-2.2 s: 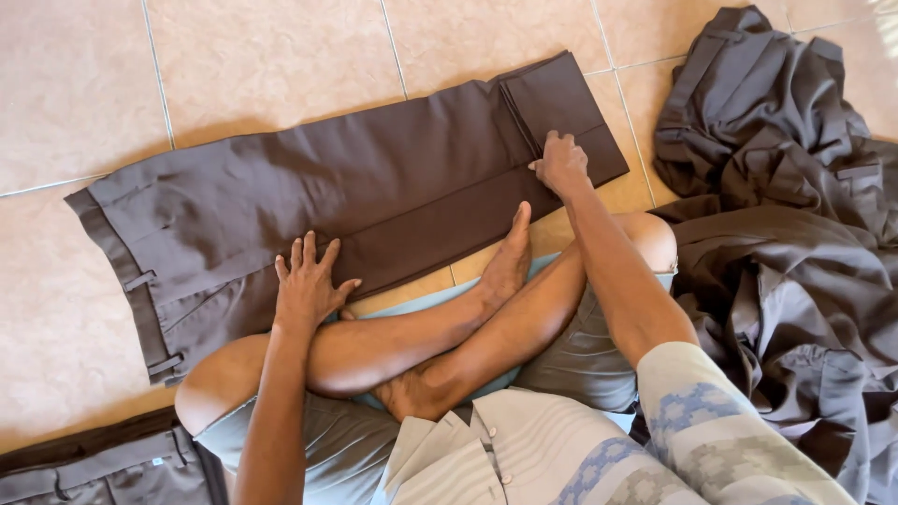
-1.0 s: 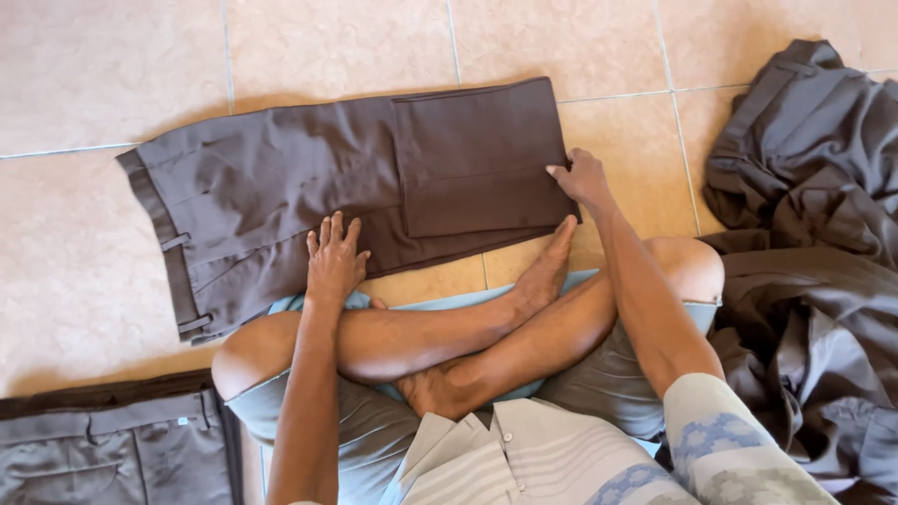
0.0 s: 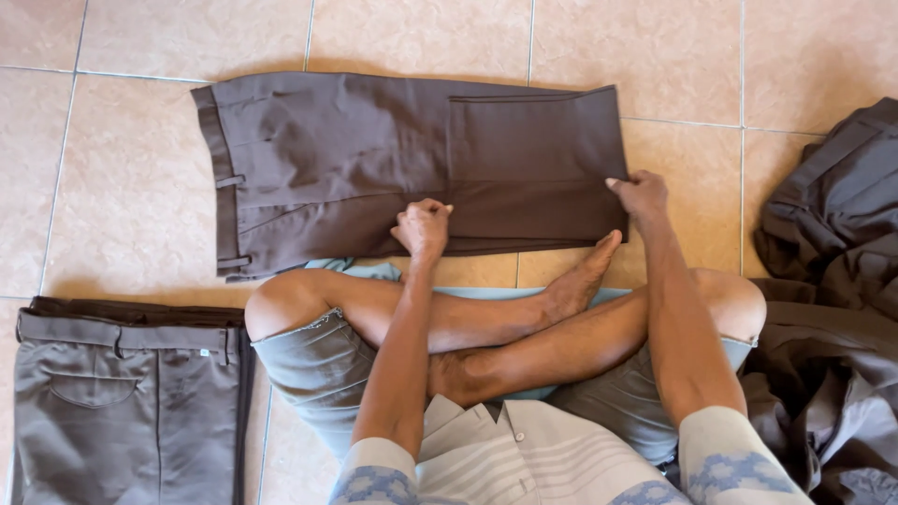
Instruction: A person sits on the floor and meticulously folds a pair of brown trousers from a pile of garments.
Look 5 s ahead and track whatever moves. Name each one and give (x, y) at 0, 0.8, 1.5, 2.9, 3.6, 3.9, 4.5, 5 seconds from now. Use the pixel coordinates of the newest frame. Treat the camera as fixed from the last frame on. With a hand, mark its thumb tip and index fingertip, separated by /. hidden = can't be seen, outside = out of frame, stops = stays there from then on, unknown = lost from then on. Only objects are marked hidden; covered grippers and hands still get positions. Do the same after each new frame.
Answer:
brown trousers: (410, 168) (417, 172) (384, 164) (356, 185) (428, 174) (429, 171) (442, 176) (435, 181)
left hand: (445, 210)/(443, 215) (461, 217)/(462, 210) (464, 194)/(461, 200) (257, 216)/(256, 219) (340, 204)/(325, 202) (388, 212)/(359, 180) (380, 208)/(357, 187) (372, 213)/(346, 208)
right hand: (609, 187)/(619, 188) (623, 176)/(631, 175) (531, 185)/(553, 185) (439, 222)/(451, 226) (506, 212)/(531, 210) (421, 207)/(436, 163) (512, 180)/(527, 154) (497, 212)/(508, 186)

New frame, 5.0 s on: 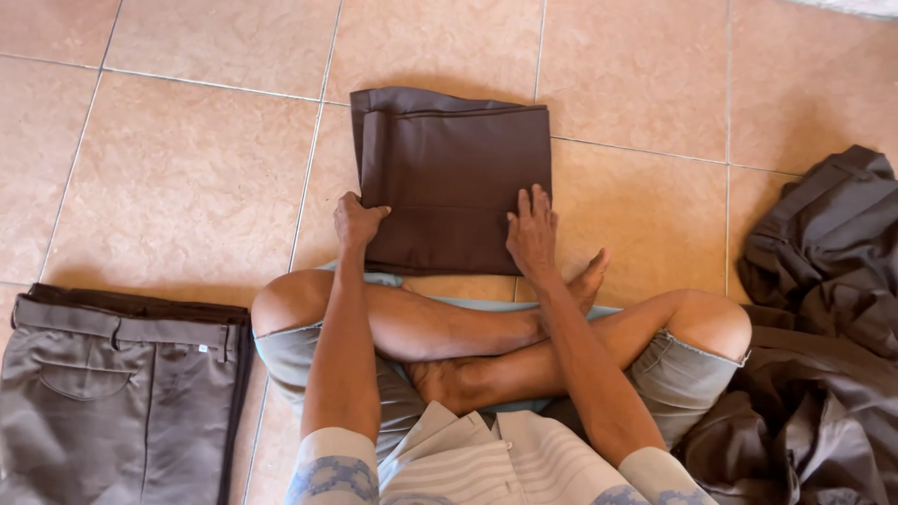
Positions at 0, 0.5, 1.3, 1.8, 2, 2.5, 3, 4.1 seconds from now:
brown trousers: (453, 182) (382, 143) (474, 177) (476, 170) (475, 171) (485, 172) (478, 178) (475, 164)
left hand: (390, 210)/(365, 204) (354, 92)/(360, 76) (393, 202)/(383, 196) (362, 207)/(358, 212) (369, 216)/(364, 218) (407, 249)/(399, 249) (421, 244)/(403, 247) (372, 159)/(351, 160)
right hand: (512, 214)/(524, 189) (532, 218)/(531, 208) (551, 217)/(569, 219) (551, 225)/(560, 232) (550, 223)/(565, 223) (565, 211)/(597, 197) (523, 234)/(531, 203) (500, 239)/(491, 218)

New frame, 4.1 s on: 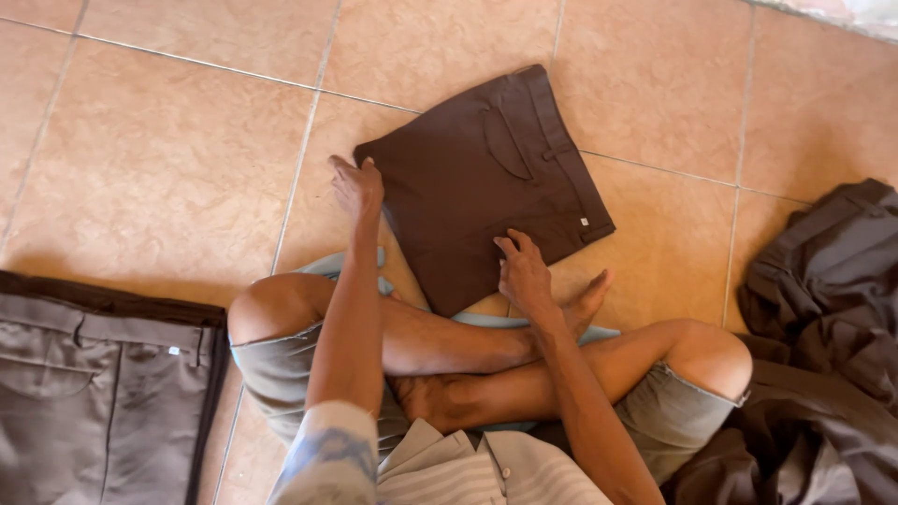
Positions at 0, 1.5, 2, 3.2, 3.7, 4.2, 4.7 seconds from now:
brown trousers: (484, 182) (478, 180) (478, 176) (414, 196) (33, 417) (97, 472) (92, 459)
left hand: (373, 166)/(350, 165) (397, 206)/(363, 182) (394, 202)/(362, 194) (297, 222)/(277, 202) outside outside outside
right hand: (504, 266)/(496, 242) (555, 227)/(575, 230) (563, 221)/(577, 231) (511, 179)/(516, 175) (141, 312)/(159, 300) (159, 384)/(121, 350) (187, 380)/(161, 354)

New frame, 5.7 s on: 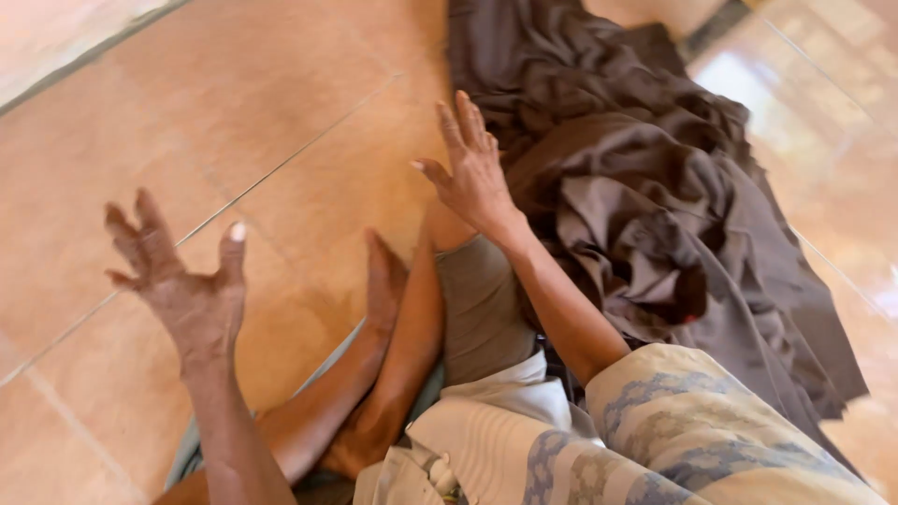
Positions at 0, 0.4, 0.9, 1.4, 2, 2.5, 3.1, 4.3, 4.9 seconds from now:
brown trousers with red label: (659, 281) (659, 281) (659, 281) (713, 281) (662, 243) (483, 153) (210, 208) (261, 314) (270, 311)
left hand: (242, 229)/(143, 196) (613, 185)/(586, 114) (653, 342)/(678, 256) (656, 309)/(707, 244) (598, 189)/(609, 168) (356, 109)/(315, 106) outside (286, 324)/(220, 345) (285, 363)/(259, 339)
right hand: (420, 165)/(442, 105) (645, 220)/(700, 179) (659, 324)/(717, 286) (728, 291)/(743, 274) (645, 270)/(695, 207) (555, 264)/(595, 164) (380, 145)/(367, 108) (329, 303)/(301, 261) (354, 215)/(362, 204)

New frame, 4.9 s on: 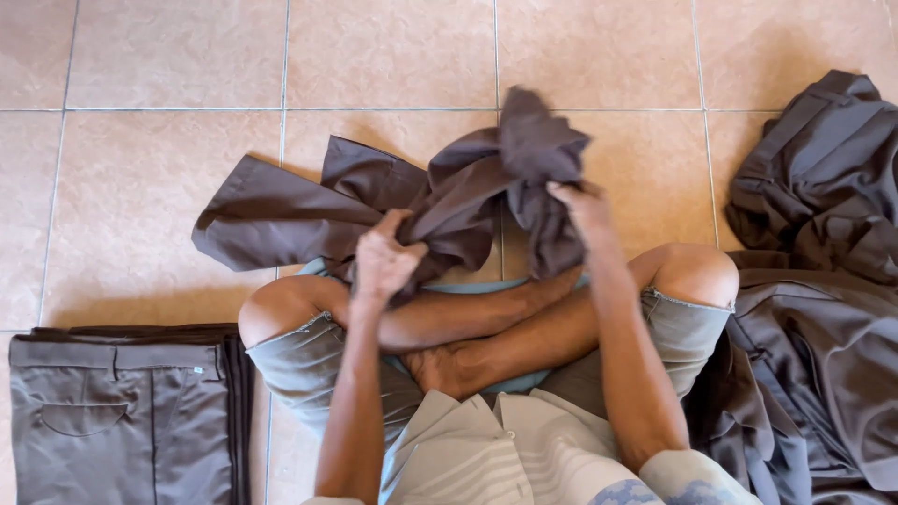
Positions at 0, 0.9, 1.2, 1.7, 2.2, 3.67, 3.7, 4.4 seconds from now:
brown trousers with red label: (428, 203) (414, 177) (420, 175) (421, 170) (411, 180) (410, 173) (411, 172) (431, 186)
left hand: (416, 251)/(413, 217) (440, 244)/(437, 217) (432, 256)/(424, 247) (515, 211)/(489, 146) (511, 236)/(512, 210) (446, 147)/(446, 133) (469, 156)/(469, 140) (505, 170)/(517, 155)
right hand: (548, 184)/(557, 180) (536, 188)/(553, 174) (545, 189)/(550, 166) (536, 219)/(528, 191) (532, 239)/(524, 216) (534, 197)/(550, 197) (535, 201)/(550, 200) (558, 222)/(558, 182)

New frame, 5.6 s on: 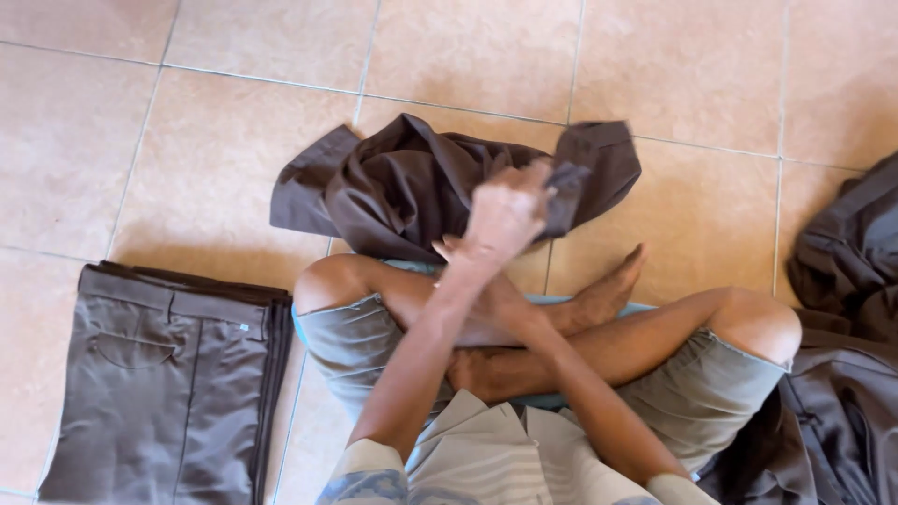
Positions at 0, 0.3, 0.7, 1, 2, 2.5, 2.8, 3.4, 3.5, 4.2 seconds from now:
brown trousers with red label: (442, 182) (449, 189) (515, 148) (505, 114) (516, 159) (514, 165) (505, 161) (497, 163) (497, 163) (489, 162)
left hand: (549, 191)/(546, 172) (582, 213)/(590, 195) (478, 110)/(475, 99) (343, 133)/(306, 130) (296, 190)/(275, 202) (301, 198)/(292, 198) (303, 196)/(294, 198) (296, 189)/(278, 205) (297, 189)/(277, 205) (286, 193)/(269, 212)
right hand: (450, 282)/(453, 260) (375, 245)/(405, 188) (479, 222)/(484, 216) (662, 180)/(659, 174) (650, 199)/(658, 200) (602, 162)/(582, 117) (597, 152)/(592, 147) (592, 239)/(590, 213) (576, 239)/(574, 213) (561, 236)/(562, 240)

